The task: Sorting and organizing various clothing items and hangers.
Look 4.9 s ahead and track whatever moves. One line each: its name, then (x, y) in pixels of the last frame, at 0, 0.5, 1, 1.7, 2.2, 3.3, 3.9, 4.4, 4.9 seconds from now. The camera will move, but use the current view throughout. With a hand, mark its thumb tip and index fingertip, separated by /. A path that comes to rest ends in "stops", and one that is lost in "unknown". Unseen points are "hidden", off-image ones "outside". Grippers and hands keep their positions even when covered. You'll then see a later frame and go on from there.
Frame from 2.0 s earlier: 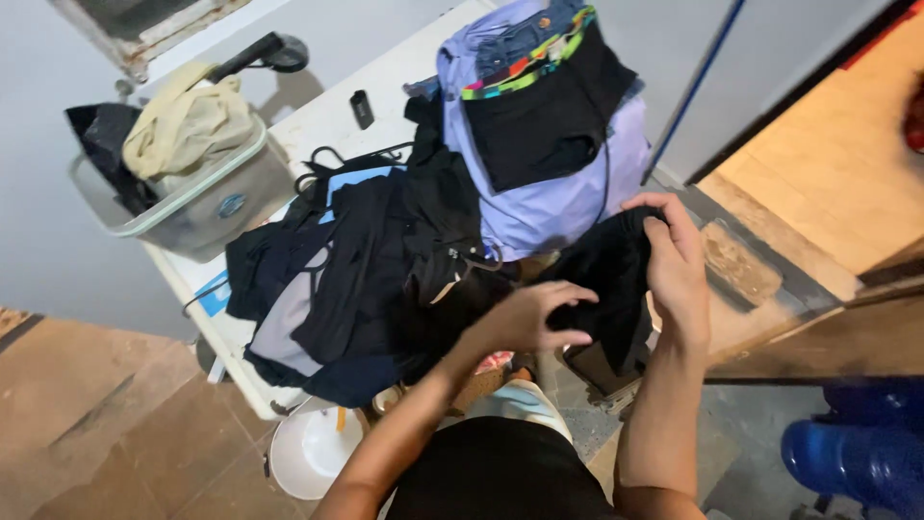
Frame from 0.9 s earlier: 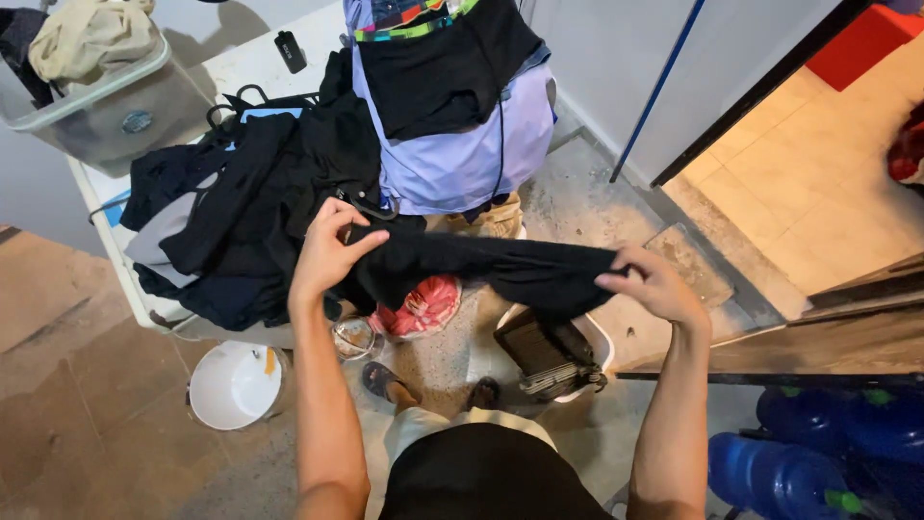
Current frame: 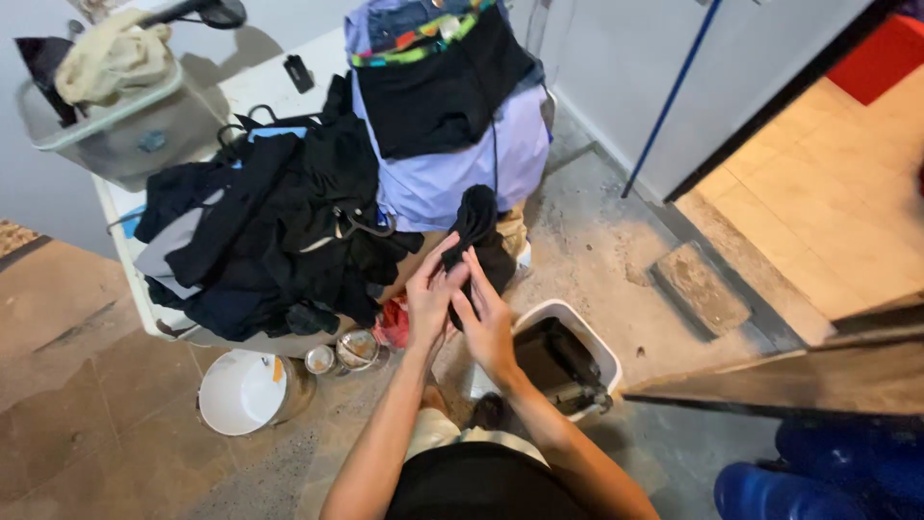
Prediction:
black shorts: (478, 235) (417, 264) (398, 217) (428, 104) (450, 67) (458, 78) (454, 79) (454, 64) (436, 54)
left hand: (462, 266)/(454, 236) (414, 235)/(406, 215) (362, 187)/(367, 171) (312, 69)/(308, 62) (411, 16)/outside (431, 36)/(407, 1) (439, 52)/(427, 23) (440, 36)/(424, 7) (448, 83)/(428, 51)
right hand: (455, 292)/(467, 253) (412, 270)/(431, 214) (471, 187)/(450, 172) (525, 27)/(527, 23) outside (445, 15)/outside (437, 44)/(439, 19) (437, 35)/(445, 1) (452, 71)/(457, 38)

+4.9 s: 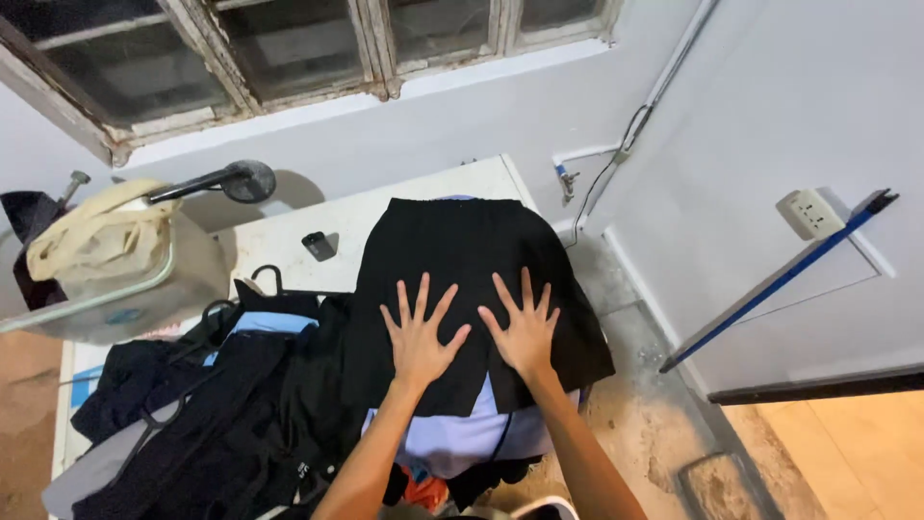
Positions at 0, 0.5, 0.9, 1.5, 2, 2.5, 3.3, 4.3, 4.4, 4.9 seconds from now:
black pants with white tag: (202, 426) (202, 426) (202, 426) (202, 426) (193, 440) (138, 477) (227, 454) (205, 445) (224, 423) (105, 440)
dark plastic hanger: hidden hidden hidden (174, 412) (185, 390) (139, 415) (235, 301) (315, 432) (293, 453) (295, 436)
left hand: (470, 327)/(455, 284) (457, 320)/(446, 284) (275, 407)/(269, 405) (160, 451)/(142, 456) (166, 453)/(155, 447) (98, 450)/(88, 461) (134, 484)/(132, 475) (234, 473)/(187, 433) (244, 462)/(220, 428) (39, 429)/(46, 418)
right hand: (480, 308)/(496, 270) (482, 306)/(499, 272) (466, 313)/(471, 312) (211, 411)/(204, 385) (210, 382)/(201, 374) (148, 439)/(153, 416) (297, 277)/(301, 290) (301, 428)/(330, 424) (284, 450)/(328, 429) (332, 425)/(345, 412)

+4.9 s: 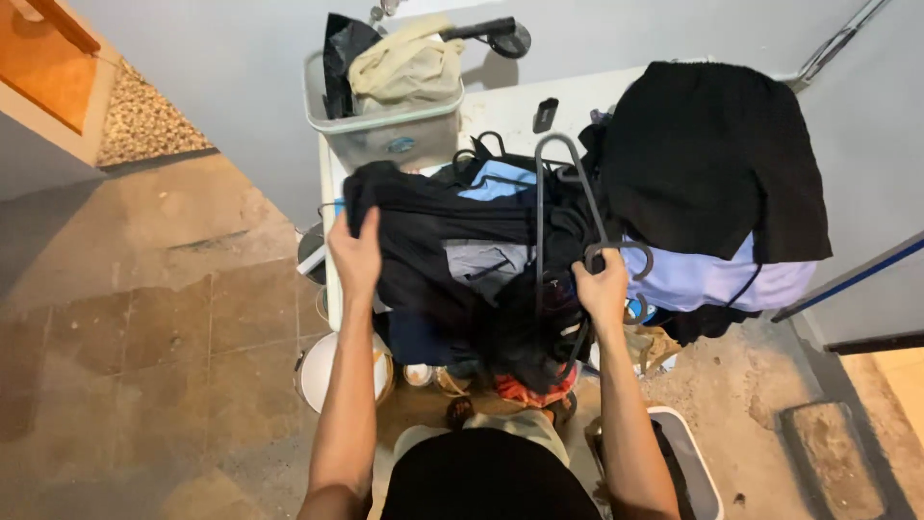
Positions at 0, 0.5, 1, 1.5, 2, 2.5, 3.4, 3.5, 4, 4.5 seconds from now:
black pants with white tag: (419, 231) (233, 188) (447, 258) (350, 276) (242, 290) (406, 241) (474, 197) (476, 201) (487, 181) (518, 269)
dark plastic hanger: (570, 253) (541, 231) (513, 208) (549, 178) (503, 217) (518, 234) hidden hidden hidden hidden
light gray garment: (481, 260) (481, 260) (481, 260) (481, 260) (481, 260) (463, 289) (505, 230) (509, 235) (495, 161) (537, 190)
black plastic hanger: hidden hidden hidden hidden hidden hidden hidden hidden (487, 151) (534, 118)
left hand: (378, 210)/(374, 206) (124, 180)/(130, 150) (390, 229)/(408, 218) (401, 216)/(380, 214) (314, 173)/(326, 162) (362, 176)/(386, 166) (474, 284)/(451, 232) (487, 248)/(444, 196) (441, 185)/(443, 161) (440, 226)/(447, 201)
right hand: (576, 261)/(590, 251) (547, 234)/(556, 223) (522, 210)/(525, 196) (545, 179)/(549, 169) (518, 232)/(526, 212) (475, 343)/(446, 303) (515, 212)/(513, 197) (523, 222)/(517, 202) (561, 219)/(548, 185) (590, 185)/(585, 170)

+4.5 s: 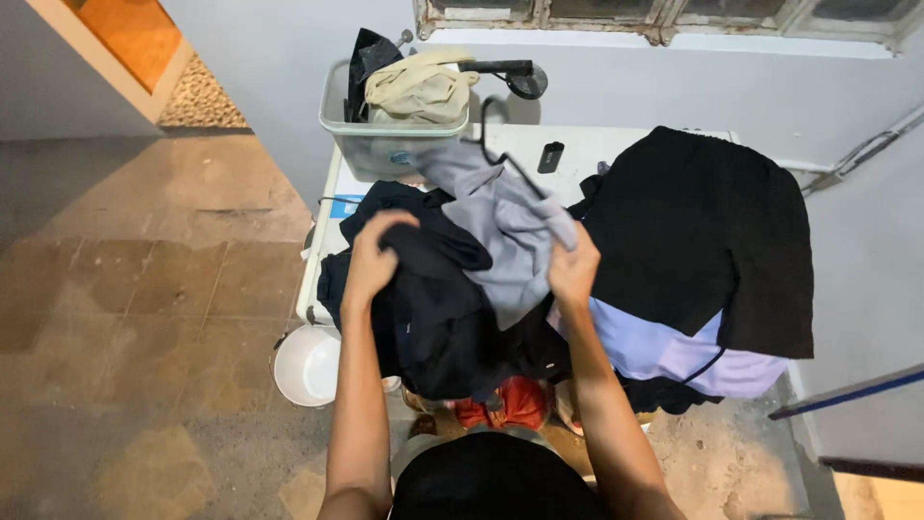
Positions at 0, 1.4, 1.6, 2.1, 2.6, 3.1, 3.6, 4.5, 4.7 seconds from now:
black pants with white tag: (440, 303) (446, 345) (472, 377) outside outside outside outside outside outside
light gray garment: (505, 231) (462, 246) stops
left hand: (389, 244)/(400, 223) (377, 294)/(420, 246) (390, 348)/(458, 263) outside outside outside outside (595, 485)/(596, 495) (598, 504)/(614, 512)
right hand: (555, 238)/(553, 223) (505, 382)/(513, 351) (486, 501)/(532, 434) outside outside outside outside outside outside

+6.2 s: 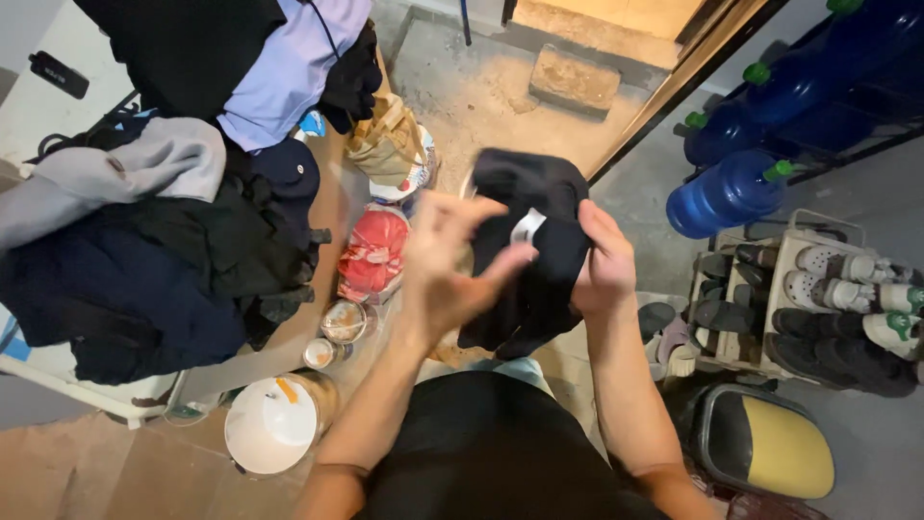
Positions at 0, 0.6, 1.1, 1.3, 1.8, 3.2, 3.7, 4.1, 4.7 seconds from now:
black pants with white tag: (534, 253) (596, 271) (607, 265) (594, 259) (519, 239) (477, 234) (502, 235) (548, 235) (546, 235)
left hand: (516, 235)/(488, 196) (540, 240)/(557, 244) (532, 228)/(557, 242) (528, 233)/(543, 241) (452, 224)/(450, 228) (480, 226)/(476, 194) (477, 193)/(487, 188) (534, 231)/(516, 200) (517, 197)/(528, 200)
right hand: (590, 206)/(556, 193) (627, 212)/(591, 208) (633, 204)/(598, 201) (622, 201)/(589, 202) (545, 183)/(517, 187) (485, 160)/(471, 145) (536, 221)/(532, 217) (570, 165)/(543, 173) (619, 146)/(614, 143)

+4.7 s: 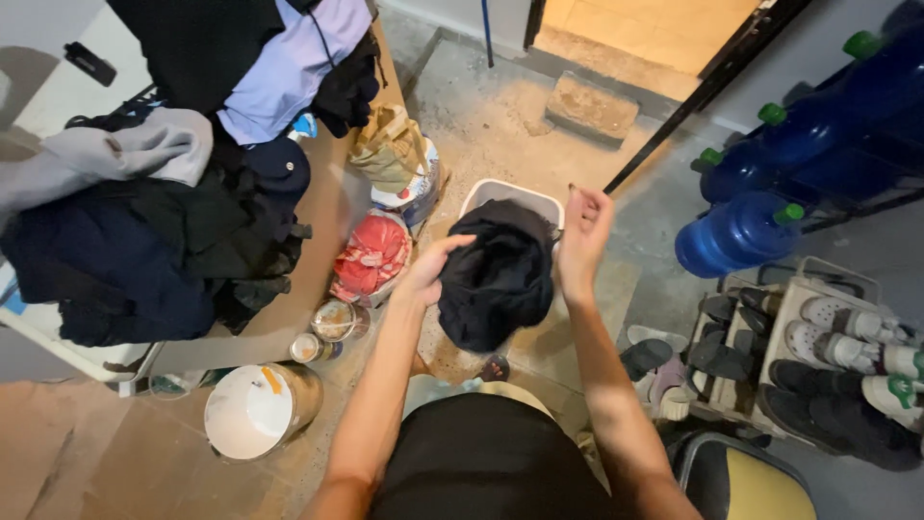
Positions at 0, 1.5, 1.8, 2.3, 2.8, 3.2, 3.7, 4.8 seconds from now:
black pants with white tag: (495, 282) (369, 229) (378, 211) (330, 214) (360, 218) (409, 244) (385, 283) (301, 459)
left hand: (469, 242)/(481, 245) (343, 202)/(344, 188) (348, 198)/(361, 185) (325, 167)/(351, 171) (342, 197)/(335, 200) (380, 225)/(362, 218) (330, 259)/(338, 248) (281, 444)/(250, 437)
right hand: (564, 204)/(561, 200) (392, 195)/(398, 184) (321, 246)/(304, 200) (346, 230)/(368, 168) (378, 189)/(384, 185) (385, 192)/(366, 204) (380, 229)/(387, 219) (309, 368)/(295, 376)

